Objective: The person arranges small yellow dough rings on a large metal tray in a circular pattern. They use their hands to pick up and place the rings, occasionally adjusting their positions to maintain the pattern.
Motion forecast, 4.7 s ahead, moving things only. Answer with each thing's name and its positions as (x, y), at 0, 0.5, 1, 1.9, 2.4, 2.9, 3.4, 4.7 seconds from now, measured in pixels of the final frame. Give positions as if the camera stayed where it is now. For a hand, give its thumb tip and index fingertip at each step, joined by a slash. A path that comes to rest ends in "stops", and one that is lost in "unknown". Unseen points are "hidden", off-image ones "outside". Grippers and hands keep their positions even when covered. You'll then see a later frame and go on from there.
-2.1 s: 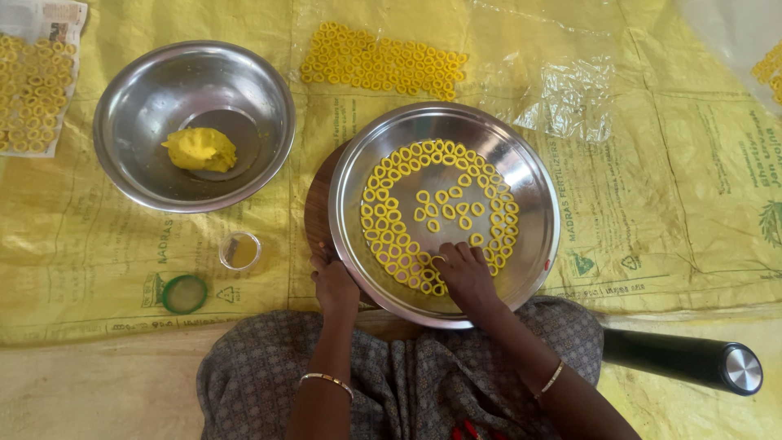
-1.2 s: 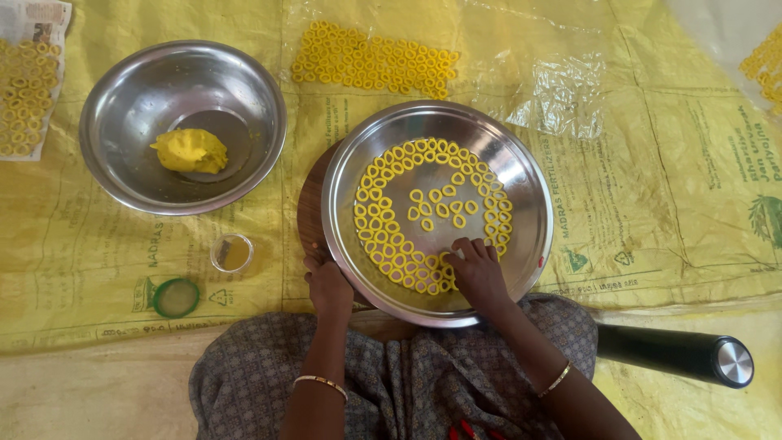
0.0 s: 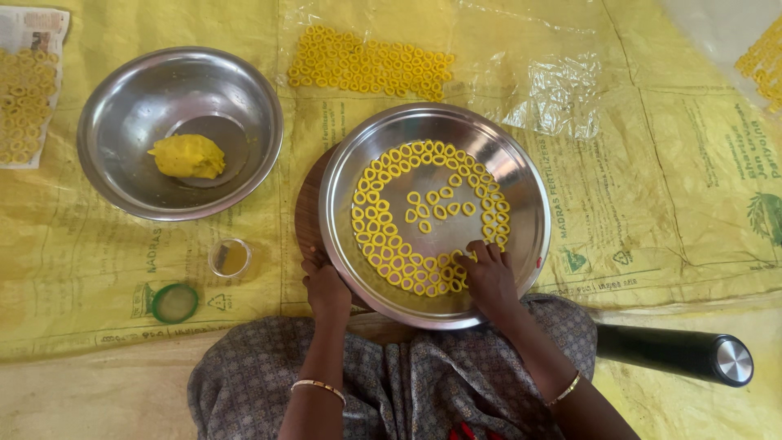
yellow dough ring: (468, 208) (468, 208) (468, 208) (465, 233) (467, 248) stops
yellow dough ring: (453, 208) (453, 208) (453, 208) (453, 208) (453, 208) (453, 208) (449, 210) (475, 236)
left hand: (336, 281)/(333, 278) (339, 279)/(331, 275) (336, 283)/(330, 279) (335, 277)/(331, 275) (336, 276)/(331, 276) (329, 265)/(316, 261) (332, 275)/(328, 274) (338, 277)/(335, 275)
right hand: (469, 279)/(456, 257) (470, 273)/(458, 258) (469, 262)/(459, 255) (485, 236)/(473, 226) (483, 263)/(467, 248) (473, 259)/(470, 250) (468, 225)/(456, 211) (482, 242)/(477, 232)

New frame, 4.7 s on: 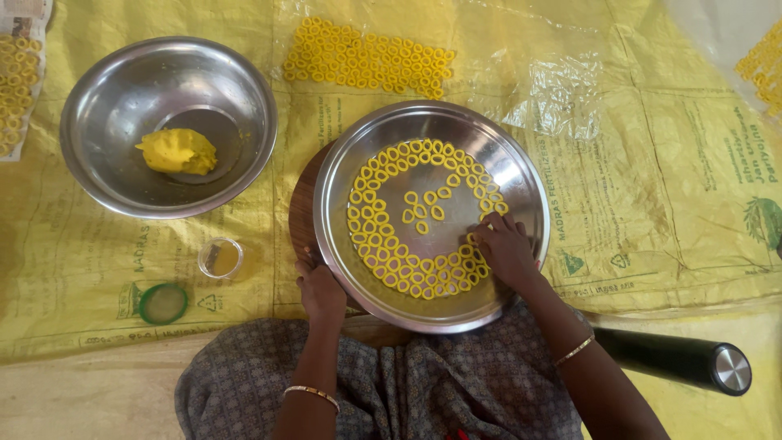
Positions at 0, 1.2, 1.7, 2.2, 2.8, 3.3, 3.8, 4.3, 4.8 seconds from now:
yellow dough ring: (453, 181) (450, 180) (472, 219) (472, 223) (473, 219) stops
yellow dough ring: (444, 193) (444, 193) (444, 193) (444, 193) (440, 195) (469, 210) (472, 211) stops
right hand: (478, 244)/(473, 234) (470, 193)/(453, 183) (489, 224)/(474, 216) (492, 233)/(475, 227) (462, 211)/(442, 193) (490, 218)/(470, 206) (492, 224)/(475, 210) (476, 210)/(470, 200) (486, 216)/(475, 204)

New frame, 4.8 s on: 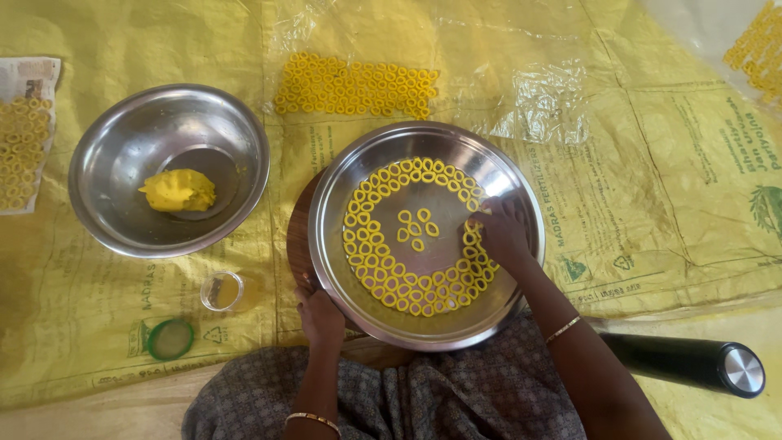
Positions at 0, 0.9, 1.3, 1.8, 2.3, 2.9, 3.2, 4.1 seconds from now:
yellow dough ring: (470, 225) (475, 220) (473, 220) (464, 205) stops
yellow dough ring: (431, 229) (431, 229) (431, 229) (431, 229) (422, 228) (410, 226) (405, 226) (434, 211)
left hand: (331, 301)/(326, 303) (329, 310)/(321, 292) (331, 258)/(333, 242) (404, 238)/(406, 230) (421, 239)/(430, 224) (400, 231)/(413, 218) (387, 241)/(399, 231) (416, 231)/(428, 214)
right hand: (484, 230)/(472, 219) (484, 230)/(473, 220) (478, 232)/(467, 222) (480, 224)/(469, 216) (484, 191)/(478, 179) (471, 191)/(462, 179) (467, 190)/(458, 179) (459, 189)/(452, 181)

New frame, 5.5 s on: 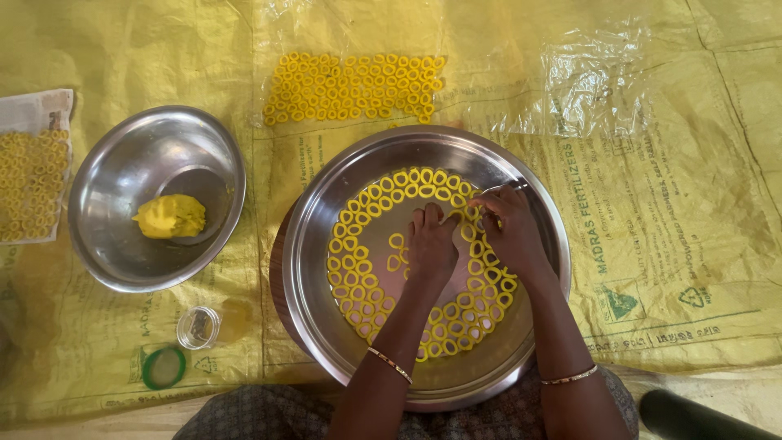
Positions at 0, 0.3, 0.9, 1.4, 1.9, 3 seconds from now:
yellow dough ring: (396, 241) (396, 241) (394, 240) (393, 239) (437, 209) (438, 213)
left hand: (444, 239)/(459, 219) (443, 240)/(459, 218) (411, 238)/(425, 224) (387, 255)/(395, 235) (422, 238)/(438, 211) (387, 265)/(396, 261)

